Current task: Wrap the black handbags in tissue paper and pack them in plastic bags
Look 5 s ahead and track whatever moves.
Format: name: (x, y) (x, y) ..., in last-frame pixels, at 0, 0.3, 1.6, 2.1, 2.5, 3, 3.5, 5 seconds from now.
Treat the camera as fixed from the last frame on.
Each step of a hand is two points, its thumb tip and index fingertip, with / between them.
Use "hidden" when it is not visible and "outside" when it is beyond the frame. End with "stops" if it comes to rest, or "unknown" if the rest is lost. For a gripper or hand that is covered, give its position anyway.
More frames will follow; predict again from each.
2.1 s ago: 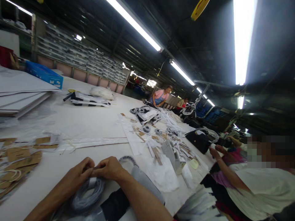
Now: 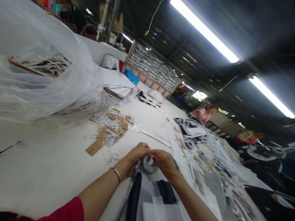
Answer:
coiled plastic-wrapped strap: (149, 163) (150, 163) (149, 159) (150, 158) (152, 158) (152, 159) (150, 162) (151, 163)
right hand: (154, 153)/(150, 154) (154, 156)/(150, 153) (241, 210)/(241, 212) outside unknown

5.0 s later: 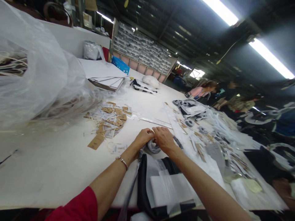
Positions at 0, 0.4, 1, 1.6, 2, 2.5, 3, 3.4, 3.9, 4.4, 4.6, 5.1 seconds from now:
black handbag wrapped in tissue paper: (166, 183) (166, 183) (166, 183) (167, 176) (169, 174) (169, 178) (176, 180) (173, 177) (173, 176) (175, 180) (176, 181) (171, 180)
left hand: (154, 137)/(153, 135) (154, 138)/(152, 133) (153, 131)/(152, 127) (156, 129)/(153, 128) (193, 216)/(191, 176) (195, 215)/(195, 183) (159, 173)/(156, 175) (149, 178)/(145, 180) (149, 185)/(145, 187) (155, 182)/(146, 187) (155, 186)/(147, 191) (157, 187)/(146, 193)

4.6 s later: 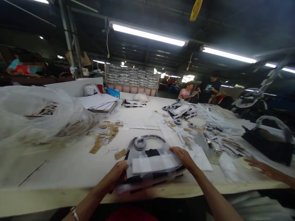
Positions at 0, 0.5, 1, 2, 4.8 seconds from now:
left hand: (131, 163)/(129, 171) (133, 165)/(129, 173) (133, 165)/(129, 172) (132, 165)/(128, 172) (139, 181)/(152, 167)
right hand: (173, 148)/(169, 150) (166, 175)/(159, 155) (176, 162)/(166, 152) (169, 156)/(168, 153) (168, 188)/(157, 167)

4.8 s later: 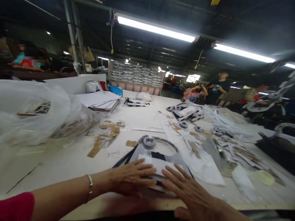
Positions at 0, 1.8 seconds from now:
coiled plastic-wrapped strap: (149, 142) (141, 143)
left hand: (141, 197)/(158, 182) (141, 163)/(144, 161)
right hand: (176, 208)/(163, 182) (166, 171)/(164, 174)

